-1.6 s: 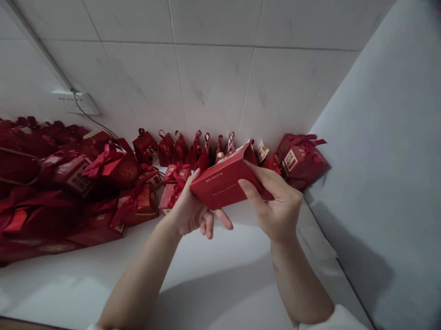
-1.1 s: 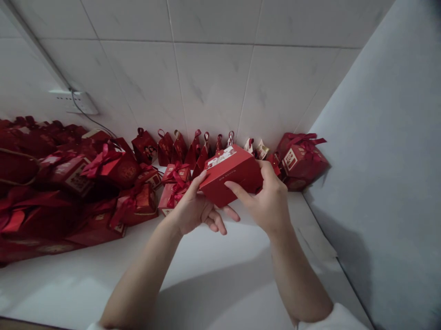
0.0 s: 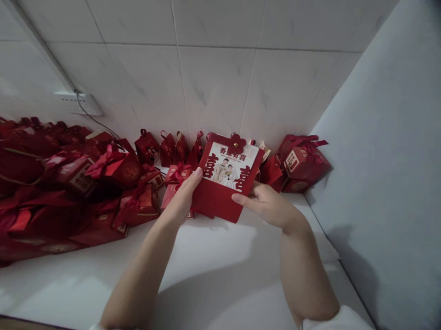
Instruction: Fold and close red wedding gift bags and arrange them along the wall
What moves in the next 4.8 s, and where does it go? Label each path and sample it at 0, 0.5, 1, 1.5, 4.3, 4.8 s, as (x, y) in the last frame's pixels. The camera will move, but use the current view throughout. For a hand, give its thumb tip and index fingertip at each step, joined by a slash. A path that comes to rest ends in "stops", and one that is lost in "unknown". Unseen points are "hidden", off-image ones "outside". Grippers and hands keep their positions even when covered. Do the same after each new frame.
red gift bag with wedding couple card: (226, 178) (223, 207) (222, 224) (220, 227) hidden hidden
left hand: (203, 169)/(213, 167) (213, 185)/(218, 187) (220, 188)/(222, 198) (227, 205)/(216, 215) unknown
right hand: (233, 195)/(224, 180) (238, 216)/(229, 219) (240, 189)/(233, 172) (234, 201)/(231, 196) unknown

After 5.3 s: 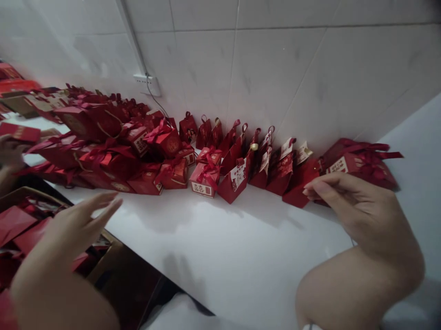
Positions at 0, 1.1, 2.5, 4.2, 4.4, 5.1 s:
red windowed gift bag with couple card: (234, 182) (234, 182) (234, 182) (246, 198) (239, 212) (243, 182)
double-happiness box with pink bow: (207, 174) (209, 162) (210, 136) (215, 138) stops
left hand: (132, 195)/(132, 193) (221, 161)/(222, 149) (223, 135)/(212, 119) (215, 178)/(240, 188) (225, 186)/(249, 204) (232, 194)/(238, 183)
right hand: (313, 185)/(311, 189) (278, 170)/(278, 179) (285, 171)/(284, 180) (266, 191)/(260, 189) (275, 202)/(267, 198) (267, 171)/(269, 171)

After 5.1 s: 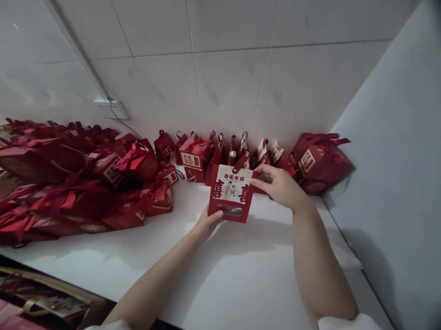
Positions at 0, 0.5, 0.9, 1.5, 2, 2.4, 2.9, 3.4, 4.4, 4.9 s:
red windowed gift bag with couple card: (231, 193) (227, 225) (207, 259) stops
hexagonal red box with bow and gold emblem: (79, 199) (79, 199) (79, 199) (141, 179) (181, 195) (178, 194) (175, 193) (208, 199) (279, 197) (281, 196)
orange-red ribbon box with gold cord: (157, 198) (157, 198) (157, 198) (157, 198) (157, 198) (157, 198) (151, 200) (177, 206) (249, 194) (249, 193)
red ribbon box with small gold lettering: (126, 213) (126, 213) (126, 213) (126, 213) (125, 212) (123, 212) (121, 211) (151, 211) (225, 190) (224, 191)
left hand: (222, 209)/(226, 195) (197, 202)/(200, 196) (94, 200)/(30, 206) (163, 189)/(118, 175) (154, 206)/(135, 196) (122, 208)/(109, 206) (122, 213)/(99, 218) (145, 213)/(142, 212) (217, 189)/(214, 185) (219, 201)/(213, 188)
right hand: (250, 180)/(252, 178) (240, 210)/(243, 212) (229, 269)/(231, 249) (215, 201)/(212, 185) (195, 206)/(191, 195) (183, 190)/(190, 180) (160, 209)/(156, 180) (184, 217)/(187, 188) (257, 199)/(258, 189) (267, 204)/(271, 193)

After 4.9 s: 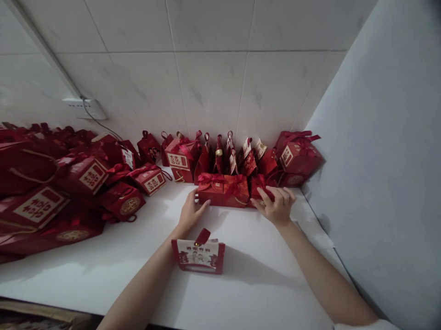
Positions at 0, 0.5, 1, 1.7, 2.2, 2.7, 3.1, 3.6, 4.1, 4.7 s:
red windowed gift bag with couple card: (198, 255) (198, 255) (198, 255) (198, 255) (198, 255) (198, 255) (198, 255) (194, 258) (228, 193) (223, 173)
small red double-happiness ribbon box: (150, 179) (150, 179) (150, 179) (143, 182) (149, 186) (189, 189) (197, 188) stops
small hexagonal red box with gold emblem: (125, 202) (125, 202) (124, 201) (122, 203) (127, 202) (152, 193) (173, 186) (174, 182) stops
left hand: (208, 201)/(201, 189) (197, 195)/(193, 185) (110, 201)/(97, 201) (106, 204)/(105, 203) (109, 204)/(113, 201) unknown
right hand: (253, 199)/(256, 189) (245, 202)/(245, 190) (189, 196)/(182, 187) (148, 197)/(134, 174) (146, 200)/(143, 177) (177, 196)/(177, 181) (184, 193)/(180, 181) (203, 250)/(206, 241) (250, 169)/(249, 176) (244, 161)/(236, 157)

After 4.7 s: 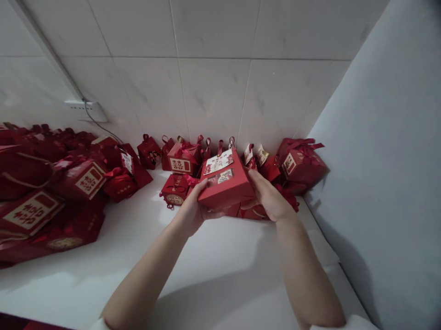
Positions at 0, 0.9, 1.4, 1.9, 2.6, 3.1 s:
red windowed gift bag with couple card: (225, 182) (201, 163) (215, 161) (324, 126) (282, 137) (271, 150)
left hand: (210, 180)/(217, 181) (201, 182)/(199, 172) (210, 186)/(212, 173) (207, 192)/(212, 190) (213, 204)/(218, 200) (214, 204)/(218, 202)
right hand: (247, 170)/(239, 165) (239, 176)/(236, 164) (230, 191)/(227, 172) (311, 147)/(362, 131) (276, 142)/(293, 134) (269, 148)/(279, 145)

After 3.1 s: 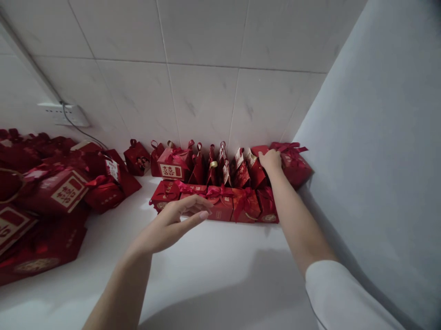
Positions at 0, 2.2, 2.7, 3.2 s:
red windowed gift bag with couple card: (261, 155) (266, 163) stops
hexagonal red box with bow and gold emblem: (268, 206) (268, 206) (274, 208) (285, 212)
right hand: (259, 153)/(269, 150) (280, 210)/(275, 200) (274, 211)/(267, 187) (275, 210)/(282, 188)

